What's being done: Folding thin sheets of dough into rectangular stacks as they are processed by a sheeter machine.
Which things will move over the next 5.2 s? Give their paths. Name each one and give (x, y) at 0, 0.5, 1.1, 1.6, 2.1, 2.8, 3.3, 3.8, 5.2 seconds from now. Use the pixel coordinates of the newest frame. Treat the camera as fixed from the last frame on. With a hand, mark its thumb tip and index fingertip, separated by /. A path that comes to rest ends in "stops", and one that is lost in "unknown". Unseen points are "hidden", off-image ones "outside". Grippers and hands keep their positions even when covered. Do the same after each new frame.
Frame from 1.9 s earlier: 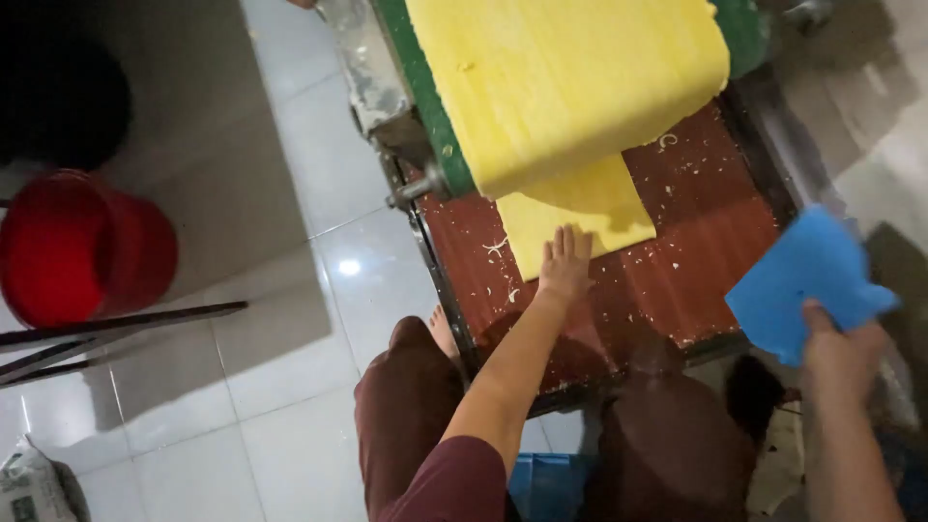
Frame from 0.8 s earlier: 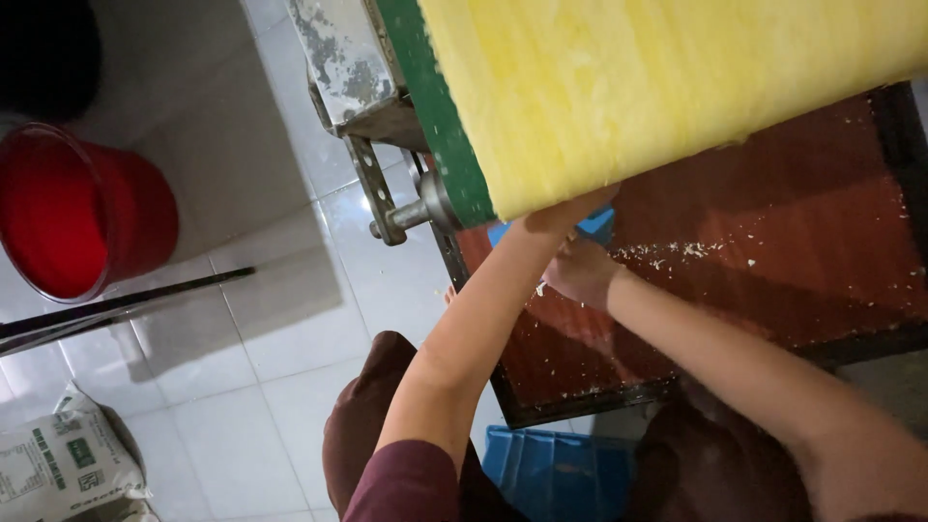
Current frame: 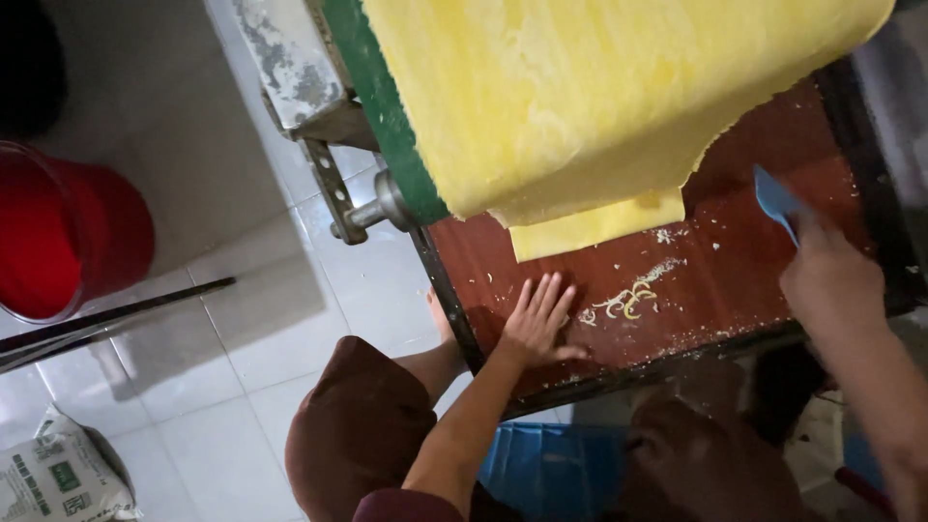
blue plastic dough scraper: (779, 203) (687, 298) (710, 293) (738, 284) (733, 233) (710, 293) (756, 274) (762, 258) (721, 266)
left hand: (586, 358)/(571, 286) (654, 318)/(632, 260) (707, 303)/(705, 255) (597, 322)/(593, 280) (598, 323)/(593, 280) (696, 334)/(682, 270) (589, 370)/(581, 317) (468, 280)/(447, 227) (502, 227)/(506, 224)
right hand: (810, 255)/(805, 213) (690, 333)/(663, 293) (706, 298)/(717, 291) (767, 295)/(768, 280) (757, 239)/(788, 231) (717, 354)/(721, 310) (779, 287)/(792, 291) (784, 282)/(795, 278) (684, 183)/(731, 151)

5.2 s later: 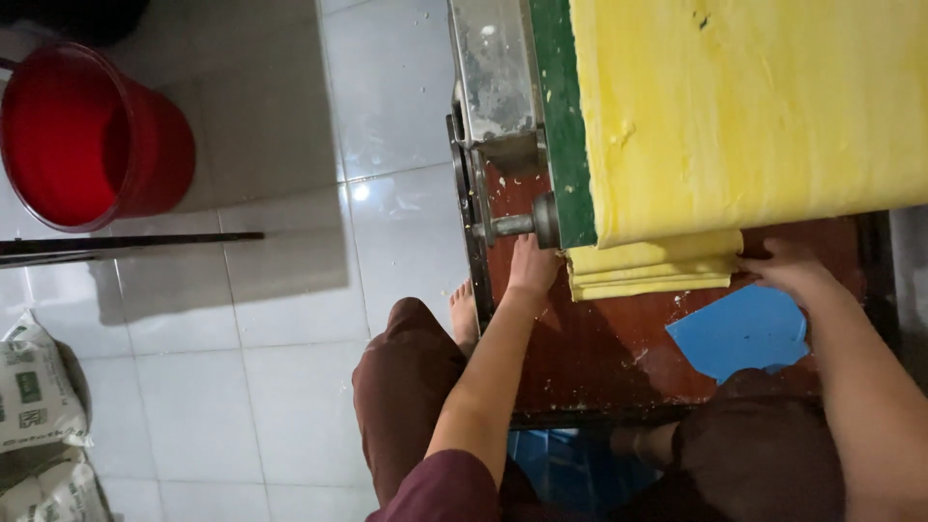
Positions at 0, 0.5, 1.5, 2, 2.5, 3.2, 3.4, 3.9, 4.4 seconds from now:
yellow dough sheet: (674, 203) (692, 194) (721, 201) (709, 210) (722, 216) (724, 235) (718, 239) (705, 231) (709, 228)
left hand: (550, 252)/(554, 251) (583, 280)/(579, 282) (621, 262)/(608, 229) (593, 234)/(599, 224) (643, 258)/(637, 242) (641, 277)/(607, 303) (631, 285)/(589, 302) (610, 283)/(558, 213) (648, 270)/(610, 219)
right hand: (728, 257)/(770, 241) (775, 289)/(807, 271) (820, 215)/(841, 194) (829, 230)/(845, 176) (873, 210)/(867, 172) (815, 238)/(829, 216) (790, 264)/(788, 220) (751, 281)/(788, 241) (863, 217)/(867, 162)

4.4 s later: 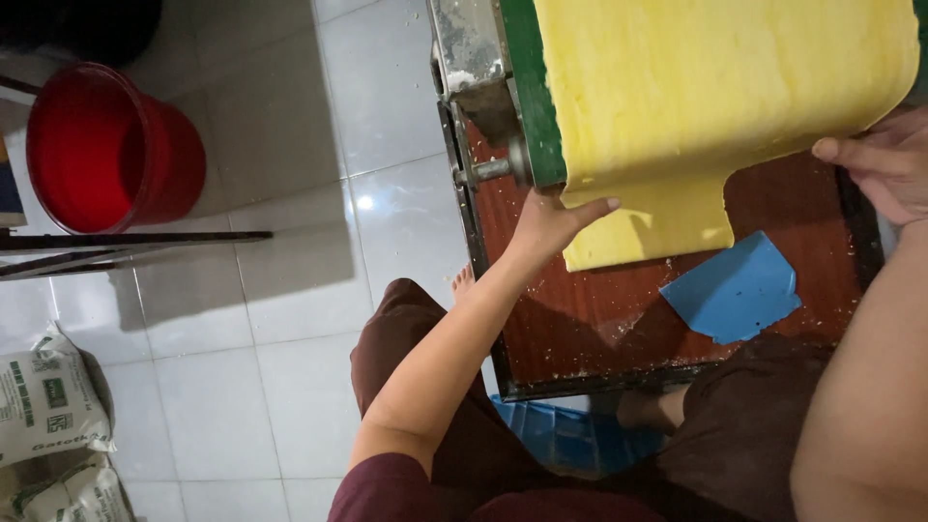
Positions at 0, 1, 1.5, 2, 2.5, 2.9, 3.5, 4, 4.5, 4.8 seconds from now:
yellow dough sheet: (674, 160) (686, 156) (689, 164) (683, 175) (678, 168) (680, 153) (686, 165) (680, 177) (675, 188) (667, 180)
left hand: (618, 200)/(585, 165) (619, 203)/(617, 191) (620, 233)/(563, 247) (613, 254)/(564, 255) (607, 200)/(552, 167) (620, 191)/(608, 172) (615, 201)/(593, 238) (614, 234)/(559, 244) (598, 245)/(569, 264) (593, 234)/(548, 212)
right hand: (823, 143)/(823, 92) (820, 150)/(824, 125) (761, 214)/(759, 184) (711, 233)/(736, 223) (764, 172)/(784, 126) (822, 138)/(835, 72) (802, 171)/(808, 166) (748, 219)/(742, 195) (704, 233)/(721, 223) (748, 270)/(802, 232)

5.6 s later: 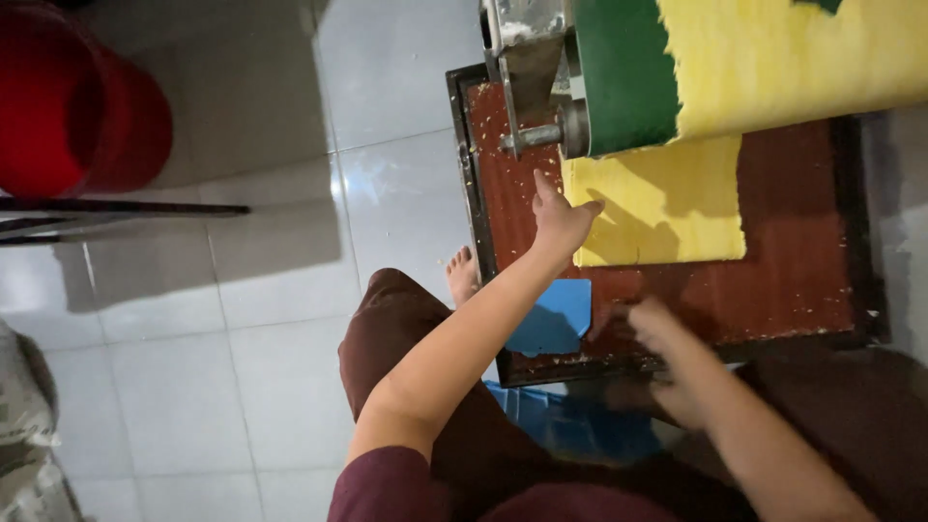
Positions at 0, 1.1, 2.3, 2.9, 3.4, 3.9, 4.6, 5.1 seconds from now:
yellow dough sheet: (682, 160) (704, 142) (699, 152) (725, 149) (719, 150) (701, 138) (710, 144) (704, 145)
left hand: (607, 207)/(535, 175) (628, 214)/(587, 220) (582, 203)/(569, 152) (648, 197)/(586, 209) (626, 239)/(578, 229) (606, 236)/(569, 178) (662, 184)/(635, 185) (636, 208)/(598, 220)
right hand: (624, 317)/(627, 315) (767, 197)/(767, 176) (773, 169)/(783, 143) (824, 149)/(830, 137) (771, 202)/(766, 175) (789, 163)/(809, 136) (771, 165)/(783, 136) (713, 203)/(714, 209)

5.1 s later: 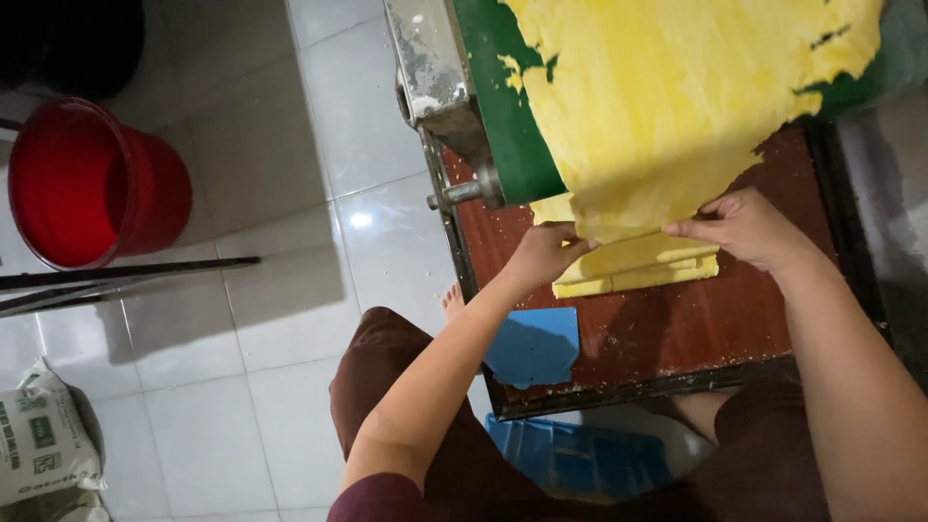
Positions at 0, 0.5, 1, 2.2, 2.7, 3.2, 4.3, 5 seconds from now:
yellow dough sheet: (652, 174) (643, 181) (643, 179) (651, 189) (646, 186) (635, 239) (796, 253) (769, 257)
left hand: (596, 240)/(560, 254) (581, 276)/(570, 278) (561, 255)/(541, 225) (592, 232)/(592, 229) (548, 221)/(547, 211) (575, 230)/(531, 226) (743, 233)/(699, 211) (586, 277)/(570, 258)
right hand: (667, 231)/(671, 236) (639, 271)/(649, 255) (703, 207)/(738, 176) (702, 243)/(710, 210) (682, 225)/(705, 230) (685, 200)/(732, 208) (854, 279)/(856, 260) (773, 259)/(858, 218)

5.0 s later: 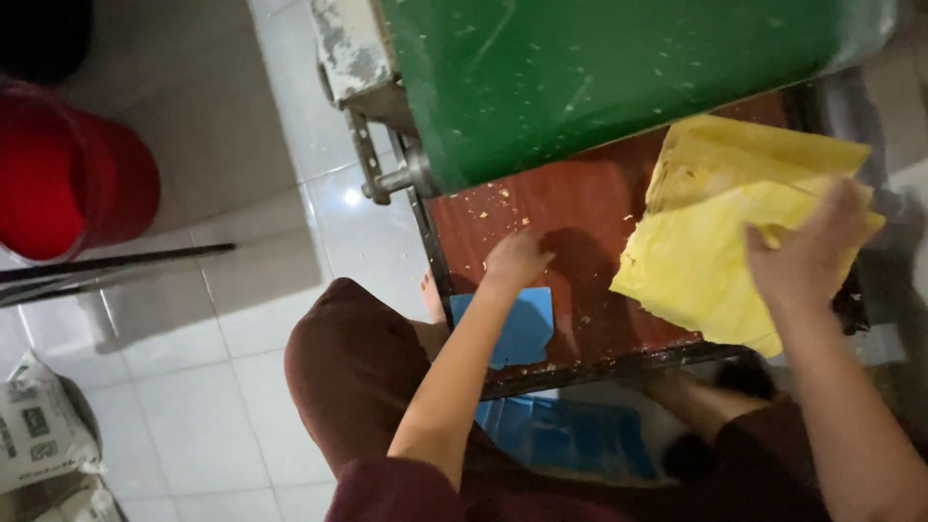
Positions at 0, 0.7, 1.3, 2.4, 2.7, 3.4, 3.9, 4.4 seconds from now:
blue plastic dough scraper: (515, 325) (511, 336) (503, 258) (482, 206) (510, 219) (566, 192) (475, 253) (489, 274)
yellow dough sheet: (740, 235) (715, 236) stops
left hand: (556, 259)/(541, 239) (514, 330)/(496, 298) (494, 269)/(457, 233) (495, 295)/(436, 242) stops
right hand: (744, 236)/(831, 192) (527, 331)/(549, 322) (552, 276)/(558, 271) (540, 200)/(537, 192) (542, 238)/(541, 223) (592, 217)/(600, 209) (518, 285)/(513, 257) (540, 309)/(537, 291)

